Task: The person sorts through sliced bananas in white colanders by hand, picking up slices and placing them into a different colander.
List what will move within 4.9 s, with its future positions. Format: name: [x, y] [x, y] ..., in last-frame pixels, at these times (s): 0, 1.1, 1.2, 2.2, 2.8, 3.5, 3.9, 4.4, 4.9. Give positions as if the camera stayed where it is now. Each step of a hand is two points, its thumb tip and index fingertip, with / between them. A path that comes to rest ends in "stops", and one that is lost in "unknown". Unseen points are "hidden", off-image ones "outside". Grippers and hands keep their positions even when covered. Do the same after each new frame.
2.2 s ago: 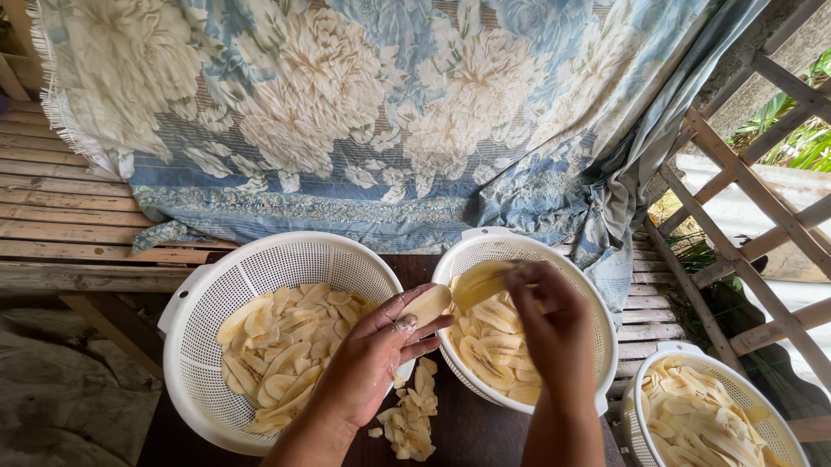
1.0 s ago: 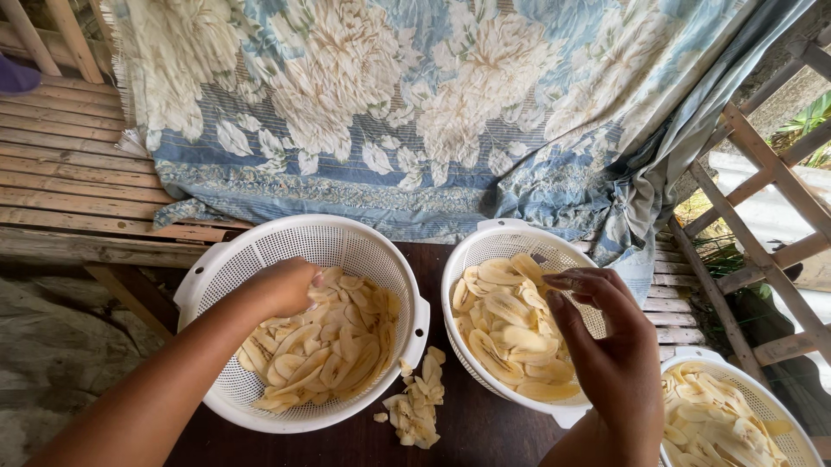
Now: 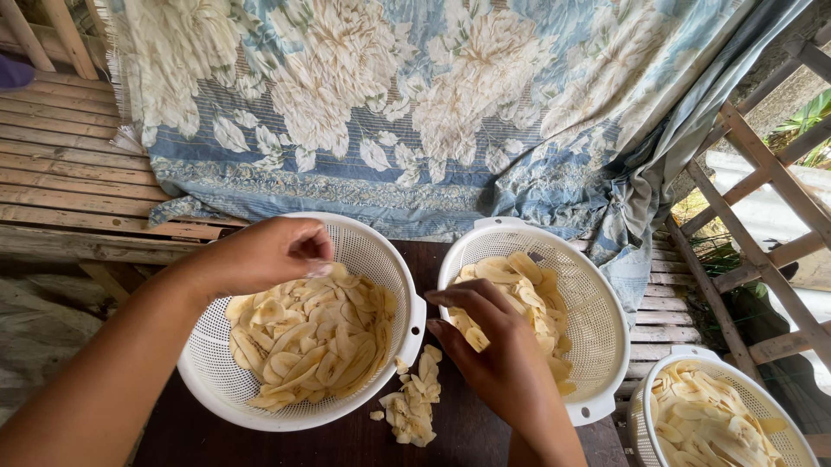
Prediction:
handful of banana slices: hidden hidden hidden [324, 349] [344, 272] [347, 291] [371, 294] [373, 293] [388, 324]
banana slice: hidden hidden hidden hidden hidden hidden [463, 297] [505, 272] hidden
left hand: [329, 273]/[324, 270] [306, 359]/[288, 352] [313, 367]/[297, 341] [329, 348]/[328, 341] [337, 274]/[352, 260] [335, 296]/[352, 267] [360, 295]/[374, 275] [366, 296]/[378, 268] [391, 324]/[401, 300]
right hand: [435, 331]/[435, 299] [578, 292]/[586, 265] [577, 292]/[585, 265] [531, 306]/[536, 276] [399, 318]/[404, 273] [552, 265]/[551, 247] [494, 274]/[484, 261] [528, 273]/[532, 250] [416, 306]/[403, 272]

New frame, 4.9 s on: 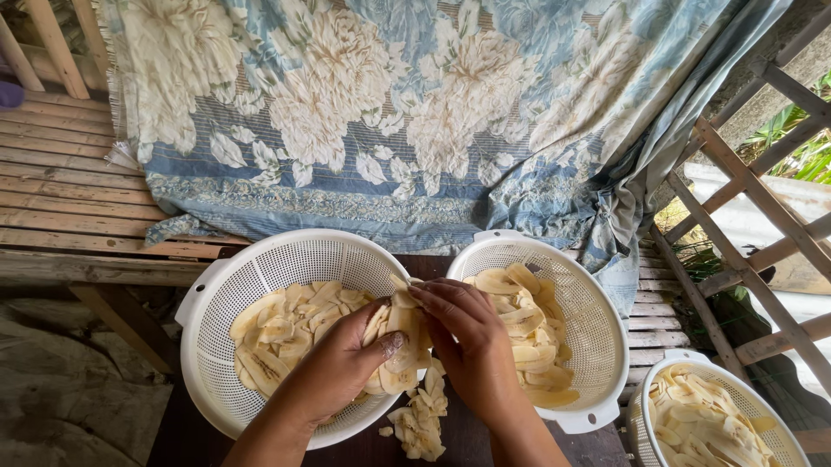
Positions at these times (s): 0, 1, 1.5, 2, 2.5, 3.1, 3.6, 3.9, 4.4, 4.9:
handful of banana slices: [397, 337] [382, 308] [392, 312] [392, 312] [406, 330] [407, 336] [405, 326] [399, 336] [407, 331] [401, 321]
banana slice: hidden hidden hidden hidden hidden hidden [418, 293] [411, 302] [516, 269] hidden
left hand: [401, 337]/[408, 313] [376, 305]/[383, 286] [384, 321]/[393, 292] [377, 328]/[391, 287] [386, 348]/[405, 306] [402, 333]/[412, 305] [402, 328]/[407, 296] [403, 329]/[409, 299] [392, 336]/[401, 291] [396, 337]/[397, 279]
right hand: [427, 319]/[414, 286] [402, 331]/[405, 318] [500, 290]/[504, 268] [502, 295]/[516, 270] [433, 341]/[422, 316] [472, 299]/[465, 285] [435, 314]/[440, 285] [429, 317]/[433, 307] [535, 272]/[541, 259] [420, 327]/[432, 315]

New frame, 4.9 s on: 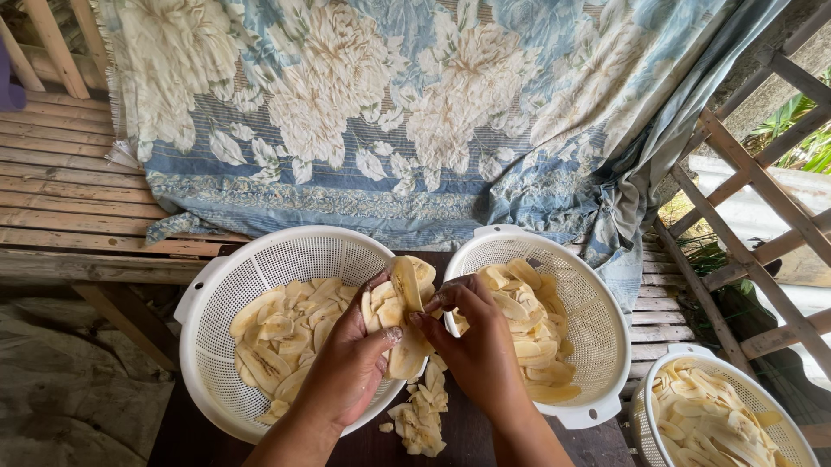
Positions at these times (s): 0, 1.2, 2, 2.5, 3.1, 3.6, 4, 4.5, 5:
handful of banana slices: [401, 315] [398, 324] [396, 329] [372, 302] [359, 294] [358, 295] [368, 291] [403, 321] [381, 315]
banana slice: [410, 296] [520, 269] hidden hidden hidden hidden hidden hidden hidden
banana slice: hidden [400, 326] [451, 276] hidden hidden hidden hidden hidden hidden
left hand: [396, 331]/[397, 273] [377, 336]/[399, 274] [375, 345]/[398, 274] [352, 309]/[361, 265] [350, 312]/[340, 260] [339, 295]/[350, 258] [351, 299]/[365, 263] [399, 324]/[415, 298] [385, 315]/[396, 292]
right hand: [421, 322]/[433, 309] [541, 263]/[536, 247] [497, 280]/[489, 272] [401, 363]/[397, 330] [407, 324]/[397, 318] [489, 293]/[493, 273] [422, 321]/[411, 308] [481, 288]/[476, 264] [544, 267]/[532, 259]

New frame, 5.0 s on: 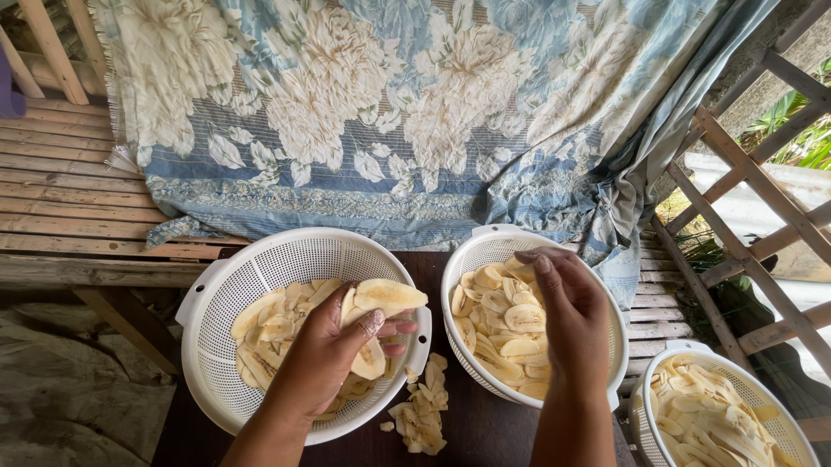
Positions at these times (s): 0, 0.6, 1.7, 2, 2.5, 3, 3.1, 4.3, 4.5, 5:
handful of banana slices: [377, 315] [394, 321] [358, 330] hidden hidden hidden hidden hidden hidden hidden
small stack of banana slices: hidden hidden hidden hidden hidden hidden hidden [416, 302] [427, 311] [414, 324]
left hand: [380, 315]/[392, 291] [402, 338]/[410, 324] [346, 293]/[385, 287] [411, 285]/[458, 262] [443, 317]/[419, 258] [446, 422]/[430, 411] [406, 363]/[414, 339] [416, 290]/[421, 283] [431, 297]/[432, 287] [400, 314]/[419, 308]
right hand: [539, 265]/[527, 257] [419, 325]/[409, 301] [505, 291]/[498, 279] [435, 346]/[437, 305] [485, 322]/[484, 303] [580, 276]/[584, 254] [578, 278]/[579, 257] [443, 318]/[438, 285] [449, 316]/[439, 296] [457, 307]/[456, 297]

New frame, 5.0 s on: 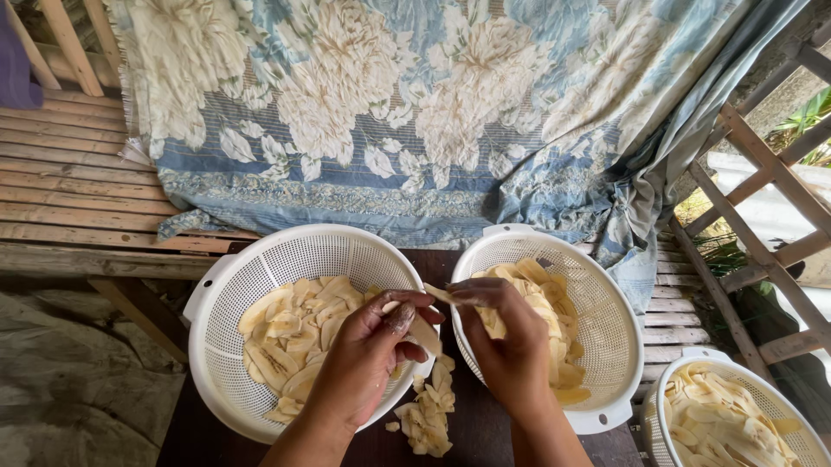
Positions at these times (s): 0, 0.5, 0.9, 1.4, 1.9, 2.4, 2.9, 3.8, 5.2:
banana slice: hidden hidden hidden hidden hidden hidden hidden [423, 298] [445, 286]
left hand: [404, 314]/[424, 308] [412, 321]/[426, 319] [418, 321]/[430, 316] [426, 324]/[427, 317] [417, 316]/[409, 311] [355, 295]/[362, 282] [371, 308]/[370, 293] [413, 281]/[409, 281] [432, 280]/[438, 283]
right hand: [462, 308]/[461, 299] [435, 329]/[434, 303] [509, 280]/[509, 269] [458, 319]/[454, 305] [478, 307]/[476, 291] [528, 288]/[523, 281] [539, 287]/[537, 275] [463, 309]/[455, 303] [499, 297]/[497, 277]

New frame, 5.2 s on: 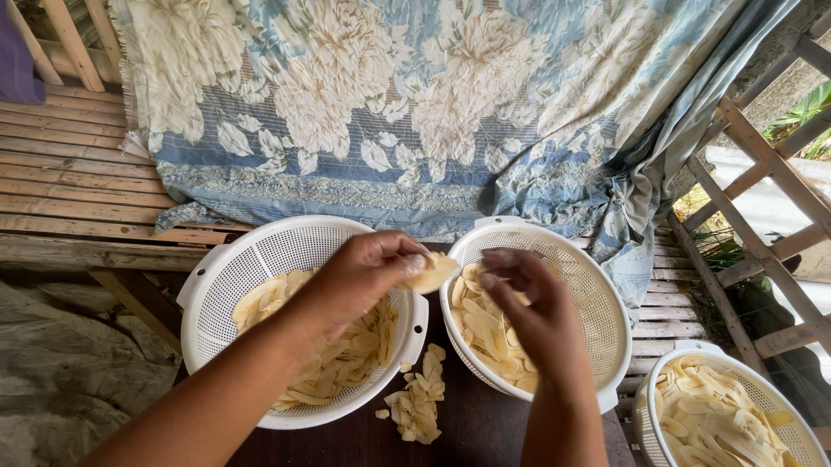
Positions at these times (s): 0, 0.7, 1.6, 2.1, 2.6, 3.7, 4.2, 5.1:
left hand: [418, 265]/[425, 268] [450, 399]/[464, 364] [394, 309]/[390, 310] [401, 324]/[393, 307] [391, 320]/[388, 310] [377, 311]/[368, 301] [353, 278]/[342, 269] [341, 314]/[339, 299]
right hand: [485, 282]/[484, 263] [541, 259]/[537, 246] [517, 267]/[514, 252] [494, 274]/[492, 256] [447, 298]/[443, 279] [427, 306]/[423, 281] [519, 259]/[515, 249] [501, 271]/[501, 259]

